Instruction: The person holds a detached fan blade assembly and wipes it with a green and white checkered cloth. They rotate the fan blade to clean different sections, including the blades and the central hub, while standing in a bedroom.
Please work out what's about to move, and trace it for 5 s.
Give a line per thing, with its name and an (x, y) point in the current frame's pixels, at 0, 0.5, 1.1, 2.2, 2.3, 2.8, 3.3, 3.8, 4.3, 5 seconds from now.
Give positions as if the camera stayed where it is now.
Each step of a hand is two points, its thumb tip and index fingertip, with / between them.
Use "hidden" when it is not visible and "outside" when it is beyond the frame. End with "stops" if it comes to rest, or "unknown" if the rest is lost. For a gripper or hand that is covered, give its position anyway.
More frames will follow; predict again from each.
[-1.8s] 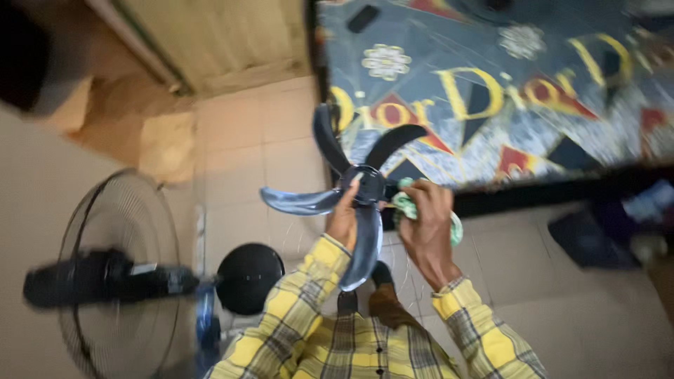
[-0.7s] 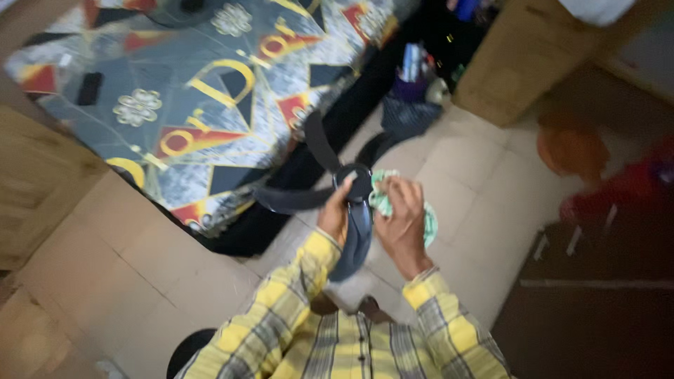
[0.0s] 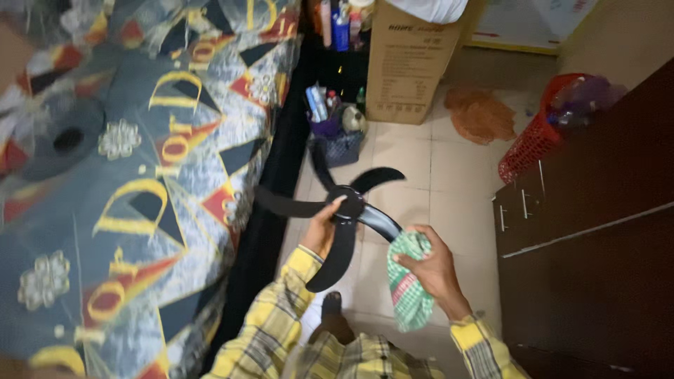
black five-blade fan propeller: (345, 203) (384, 156) (425, 142) (435, 34) (423, 25) (406, 7) (383, 52) (404, 138) (423, 158) (414, 122)
green and white checkered cloth: (409, 276) (392, 251) (465, 147) (469, 29) (471, 19) outside (399, 16) (403, 106) (400, 117) (392, 94)
left hand: (337, 202)/(349, 198) (372, 163)/(392, 162) (414, 142)/(426, 139) (420, 32)/(437, 31) (411, 24)/(428, 23) (398, 9)/(405, 4) (382, 61)/(379, 50) (412, 148)/(393, 144) (438, 164)/(419, 163) (431, 125)/(413, 133)
right hand: (395, 254)/(406, 230) (387, 240)/(404, 220) (460, 164)/(468, 136) (472, 47)/(472, 20) (472, 30)/(475, 10) (441, 7)/outside (410, 22)/(394, 11) (414, 104)/(403, 106) (406, 115)/(395, 119) (393, 90)/(391, 93)

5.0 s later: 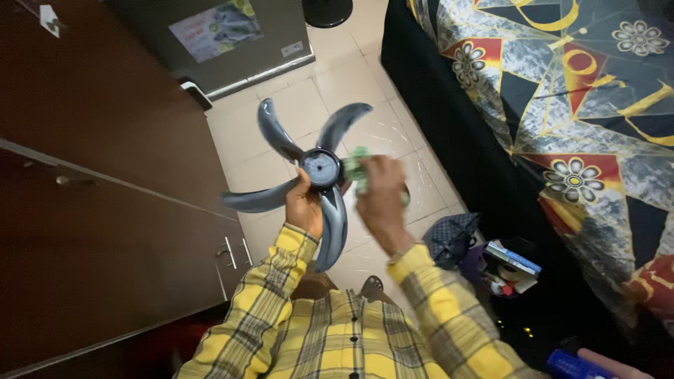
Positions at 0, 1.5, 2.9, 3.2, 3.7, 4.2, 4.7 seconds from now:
black five-blade fan propeller: (320, 168) (343, 3) outside outside outside outside outside
green and white checkered cloth: (361, 171) (381, 56) outside outside outside outside outside
left hand: (297, 164)/(315, 157) (333, 71)/(305, 60) outside outside outside outside outside
right hand: (364, 188)/(360, 161) (379, 60)/(385, 45) outside outside outside outside outside

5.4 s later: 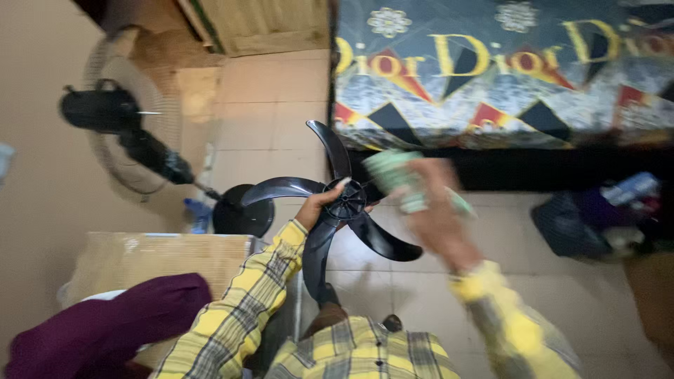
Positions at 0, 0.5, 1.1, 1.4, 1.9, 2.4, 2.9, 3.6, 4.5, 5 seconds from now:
black five-blade fan propeller: (344, 198) (378, 229) (406, 188) (414, 164) (483, 136) (536, 132) (616, 158) outside outside outside
green and white checkered cloth: (398, 179) (439, 219) (469, 220) (462, 192) (467, 212) (586, 211) (650, 195) (673, 258) outside outside
left hand: (337, 185)/(355, 190) (363, 203)/(395, 212) (401, 155)/(427, 179) (422, 132)/(440, 165) (453, 146)/(471, 142) (537, 116)/(560, 132) (615, 131)/(641, 142) outside outside outside
right hand: (400, 190)/(411, 169) (432, 220)/(420, 198) (471, 193)/(471, 176) (458, 189)/(467, 169) (463, 186)/(476, 187) (596, 198)/(622, 197) (648, 200)/outside outside outside outside

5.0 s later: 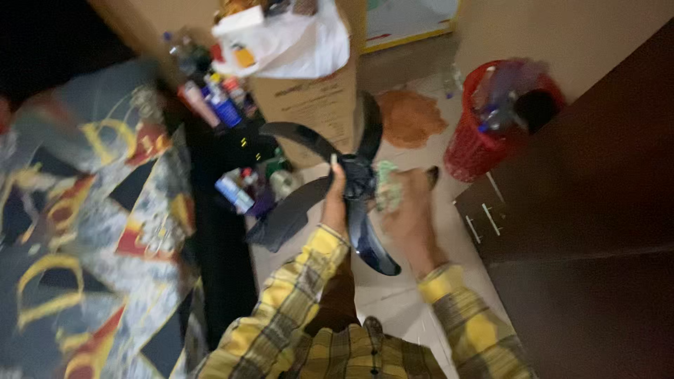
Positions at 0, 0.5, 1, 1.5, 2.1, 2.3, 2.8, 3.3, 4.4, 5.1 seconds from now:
black five-blade fan propeller: (353, 177) (384, 86) (387, 20) outside (259, 74) (263, 123) (329, 229) (362, 288) outside outside
green and white checkered cloth: (388, 187) (438, 106) (418, 26) outside (291, 24) (260, 86) (299, 169) (347, 204) (334, 366) outside
left hand: (335, 163)/(355, 158) (370, 72)/(395, 76) (375, 2)/(392, 6) outside (244, 78)/(243, 61) (258, 136)/(243, 124) (332, 248)/(310, 230) (383, 234)/(352, 269) outside outside
right hand: (375, 199)/(392, 178) (442, 102)/(447, 99) (416, 36)/(429, 21) outside (268, 14)/(263, 8) (277, 91)/(265, 89) (276, 175)/(268, 182) (309, 224)/(305, 228) outside outside

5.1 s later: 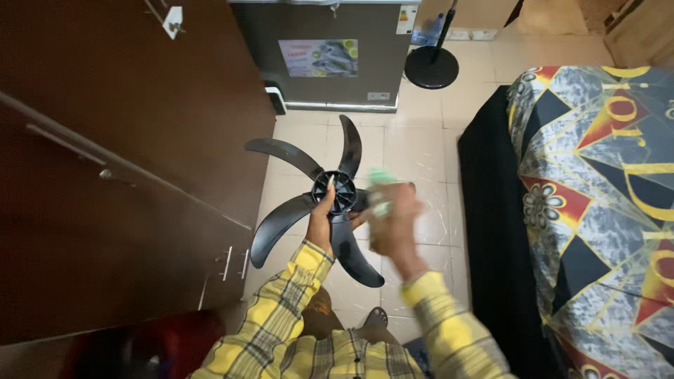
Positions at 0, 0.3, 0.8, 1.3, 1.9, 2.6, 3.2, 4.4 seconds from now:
black five-blade fan propeller: (334, 193) (334, 167) (350, 113) (348, 81) (385, 32) outside outside outside
green and white checkered cloth: (380, 195) (392, 184) (377, 115) (396, 84) (414, 29) outside outside outside
left hand: (327, 183)/(348, 185) (326, 162)/(354, 167) (343, 102)/(366, 114) (343, 70)/(363, 79) (375, 22)/(399, 31) outside outside outside
right hand: (381, 203)/(382, 184) (397, 171)/(403, 160) (370, 130)/(374, 119) (385, 90)/(395, 74) (410, 43)/(410, 27) outside outside outside

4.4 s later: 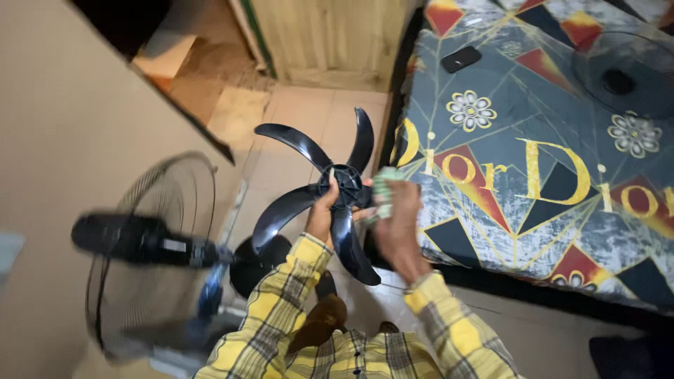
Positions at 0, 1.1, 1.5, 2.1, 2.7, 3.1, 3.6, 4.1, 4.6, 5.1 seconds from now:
black five-blade fan propeller: (340, 185) (372, 80) (396, 68) (422, 102) (376, 225) (352, 244) (358, 248) (369, 311) (403, 364) outside
green and white checkered cloth: (384, 193) (393, 78) (435, 93) (409, 123) (337, 216) (306, 245) (287, 249) (301, 248) (380, 378) outside
left hand: (332, 177)/(354, 171) (361, 72)/(378, 74) (391, 56)/(414, 74) (424, 86)/(432, 114) (388, 217)/(369, 237) (365, 236)/(346, 261) (378, 248)/(354, 268) (370, 290)/(365, 320) (421, 364)/outside (442, 374)/outside
right hand: (367, 202)/(385, 181) (382, 86)/(404, 65) (432, 91)/(448, 81) (405, 126)/(429, 120) (334, 204)/(350, 215) (304, 241)/(316, 260) (294, 264)/(300, 274) (308, 272)/(306, 284) (365, 357)/outside outside

